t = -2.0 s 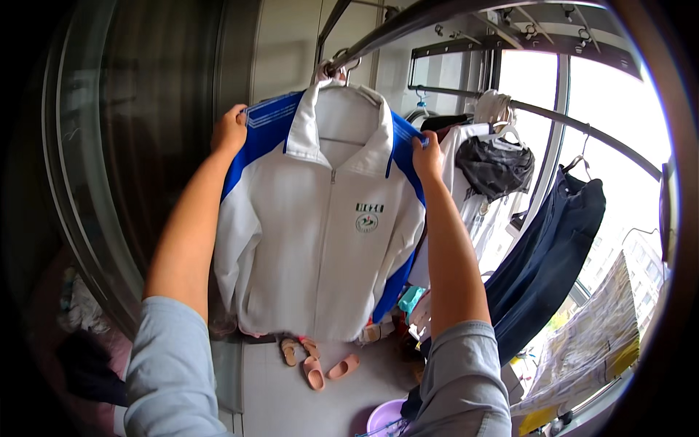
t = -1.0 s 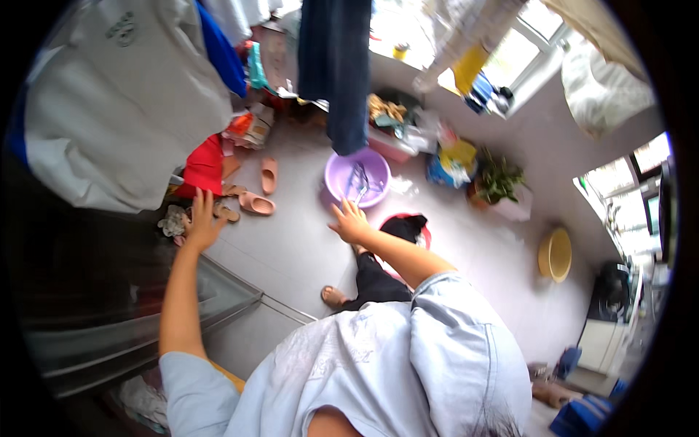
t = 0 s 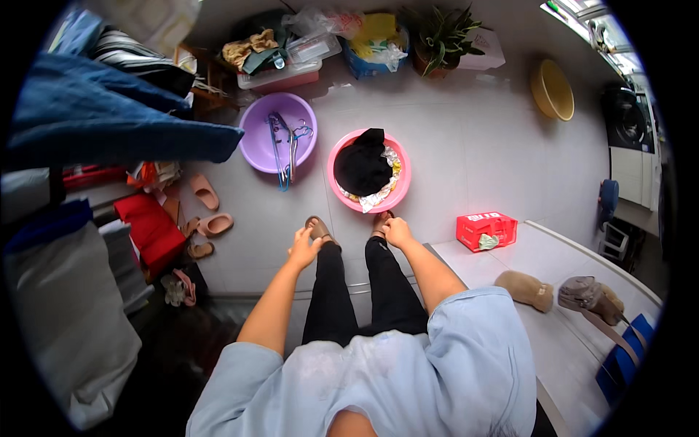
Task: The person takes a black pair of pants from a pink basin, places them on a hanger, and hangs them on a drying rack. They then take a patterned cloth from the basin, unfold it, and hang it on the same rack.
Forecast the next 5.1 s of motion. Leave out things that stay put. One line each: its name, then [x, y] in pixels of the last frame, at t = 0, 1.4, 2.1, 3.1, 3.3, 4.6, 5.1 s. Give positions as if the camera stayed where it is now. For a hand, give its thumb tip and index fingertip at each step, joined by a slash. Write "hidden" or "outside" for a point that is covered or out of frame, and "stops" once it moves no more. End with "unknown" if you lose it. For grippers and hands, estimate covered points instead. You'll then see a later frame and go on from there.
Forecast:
black short pants: [363, 165] [391, 210] [422, 247] [364, 251] [344, 225] [393, 179] [427, 163]
left hand: [319, 240]/[311, 228] [399, 262]/[376, 202] [404, 252]/[519, 199] [289, 193]/[334, 124] [307, 210]/[330, 140] [161, 101]/[170, 85] [353, 210]/[340, 175]
right hand: [383, 230]/[386, 227] [402, 195]/[410, 212] [471, 206]/[466, 184] [480, 171]/[476, 152] [383, 195]/[382, 158] [562, 193]/[601, 179] [642, 126]/[637, 91]

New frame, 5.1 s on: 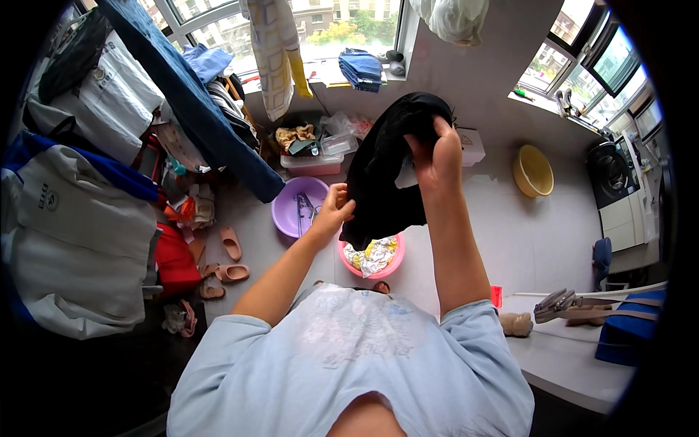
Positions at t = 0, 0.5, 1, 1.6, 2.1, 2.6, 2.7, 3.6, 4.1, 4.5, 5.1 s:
black short pants: [384, 169] [358, 182] [376, 166] [369, 180] [378, 153] [371, 178] [377, 177] [379, 175] [363, 162] [359, 170] [372, 175]
left hand: [354, 196]/[350, 185] [280, 170]/[274, 166] [281, 139]/[282, 129] [297, 135]/[293, 130] [289, 93]/[292, 73] [297, 147]/[295, 131] [302, 149]/[297, 127] [295, 144]/[283, 140] [265, 111]/[259, 106] [273, 110]/[270, 112] [295, 121]/[285, 107]
right hand: [432, 115]/[430, 107] [455, 145]/[457, 132] [463, 153]/[469, 145] [444, 160]/[445, 149] [496, 132]/[502, 132] [472, 156]/[476, 153] [472, 151]/[476, 145] [477, 150]/[462, 127] [467, 154]/[472, 146] [451, 117]/[456, 133] [477, 109]/[496, 107]

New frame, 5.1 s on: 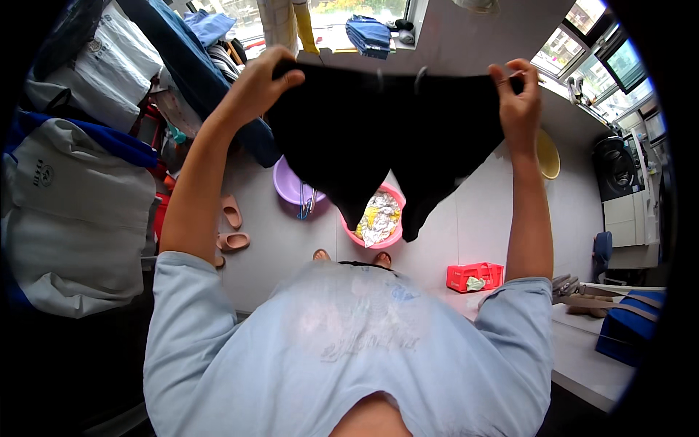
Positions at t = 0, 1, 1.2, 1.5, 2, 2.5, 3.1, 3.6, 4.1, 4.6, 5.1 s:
black short pants: [380, 131] [355, 107] [361, 167] [389, 172] [383, 175] [368, 214] [365, 210] [373, 205] [393, 181] [393, 208] [397, 206]
silver metal hanger: hidden hidden hidden [312, 180] [312, 180] [315, 182] [306, 182] [307, 159] [356, 120] [379, 124] [367, 123]
left hand: [297, 74]/[287, 60] [283, 72]/[274, 68] [367, 137]/[364, 131] [384, 161]/[383, 147] [370, 196]/[373, 187] [316, 204]/[315, 202] [305, 193]/[304, 193] [309, 175]/[311, 176] [369, 155]/[373, 154] [351, 81]/[345, 56] [355, 100]/[364, 82]
right hand: [493, 70]/[513, 71] [456, 87]/[469, 65] [375, 170]/[365, 123] [397, 167]/[391, 140] [400, 186]/[399, 172] [375, 239]/[378, 232] [369, 226]/[369, 222] [392, 213]/[396, 223] [375, 199]/[390, 191] [408, 217]/[421, 219] [416, 221]/[431, 223]

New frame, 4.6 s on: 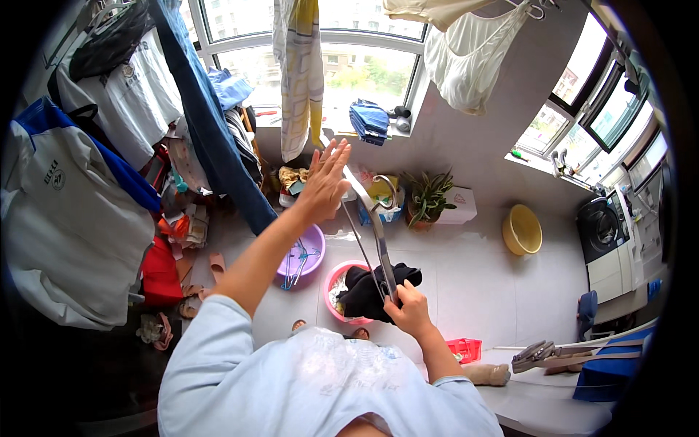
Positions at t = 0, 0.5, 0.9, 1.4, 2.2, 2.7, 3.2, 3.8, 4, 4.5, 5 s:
black short pants: [375, 291] [378, 290] [373, 285] [371, 276] [372, 270] [368, 277] [369, 279] [386, 296] [387, 302] [394, 308] [405, 287]
silver metal hanger: [369, 219] [359, 219] [351, 218] [352, 213] [360, 199] [374, 194] [378, 199] [378, 221] [364, 234] [367, 242] [337, 266]
left hand: [351, 181]/[348, 156] [352, 200]/[361, 183] [345, 210]/[357, 194] [336, 211]/[363, 188] [355, 288]/[380, 271] [304, 244]/[311, 274] [312, 250]/[329, 256] [314, 214]/[314, 200] [360, 223]/[363, 192] [302, 192]/[306, 172] [280, 259]/[265, 255]
right hand: [387, 299]/[398, 302] [393, 303]/[406, 305] [384, 296]/[396, 298] [376, 283]/[387, 286] [377, 268]/[387, 273] [385, 266]/[394, 274] [388, 267]/[397, 276] [413, 301]/[425, 303] [409, 314]/[421, 314] [423, 322]/[437, 321] [423, 294]/[430, 284]

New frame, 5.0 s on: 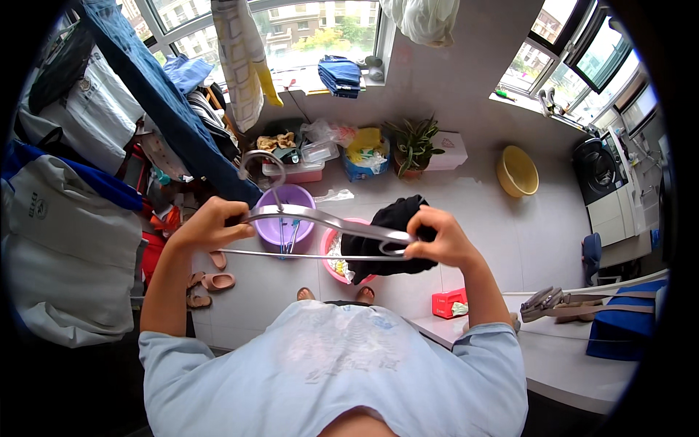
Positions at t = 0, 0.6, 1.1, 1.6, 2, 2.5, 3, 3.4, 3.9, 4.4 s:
black short pants: [388, 240] [367, 216] [336, 218] [320, 224] [324, 225] [321, 237] [341, 237] [350, 236] [368, 237] [387, 227]
silver metal hanger: [311, 227] [284, 171] [259, 122] [284, 134] [260, 116] [345, 164] [375, 163] [381, 162] [385, 174] [391, 176]
left hand: [249, 229]/[233, 228] [243, 207]/[223, 217] [264, 178]/[251, 193] [263, 184]/[263, 198] [252, 160]/[269, 175] [312, 169]/[315, 180] [337, 213]/[332, 206] [338, 224]/[350, 215] [341, 246]/[338, 243] [347, 204]/[344, 229]
right hand: [409, 247]/[416, 234] [360, 196]/[372, 139] [339, 174]/[341, 164] [343, 177]/[333, 163] [334, 173]/[340, 114] [402, 165]/[397, 102] [438, 141]/[430, 102] [449, 136]/[445, 101] [451, 147]/[451, 112] [449, 154]/[445, 125]

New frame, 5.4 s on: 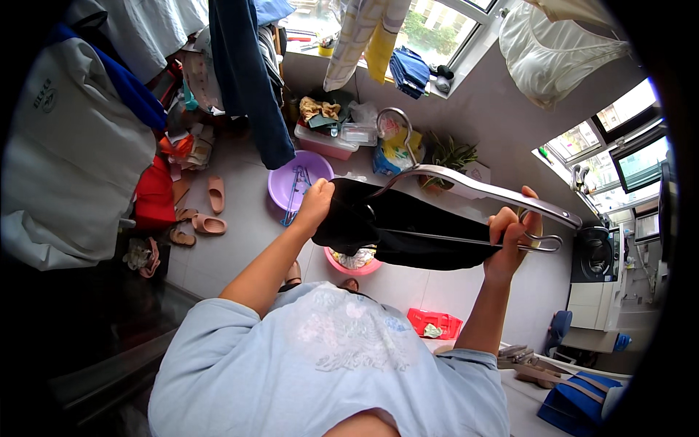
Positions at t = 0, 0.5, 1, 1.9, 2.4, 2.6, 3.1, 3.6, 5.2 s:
black short pants: [399, 226] [408, 233] [375, 207] [357, 165] [352, 207] [321, 203] [206, 173] [143, 173] [79, 198]
silver metal hanger: [437, 197] [453, 197] [428, 101] [330, 62] [312, 103] [267, 105] [197, 98] [151, 86] hidden
left hand: [332, 185]/[333, 195] [369, 206]/[371, 190] [326, 124]/[321, 107] [178, 109]/[169, 74] [185, 136]/[175, 108] [169, 146]/[157, 127] [107, 138]/[104, 130] [70, 188]/[75, 165] unknown
right hand: [522, 228]/[520, 184] [517, 232]/[514, 182] [446, 245]/[459, 223] [510, 184]/[526, 178] [478, 143]/[503, 85] [436, 143]/[465, 55] [351, 101]/[387, 71] [275, 58]/[317, 42] outside

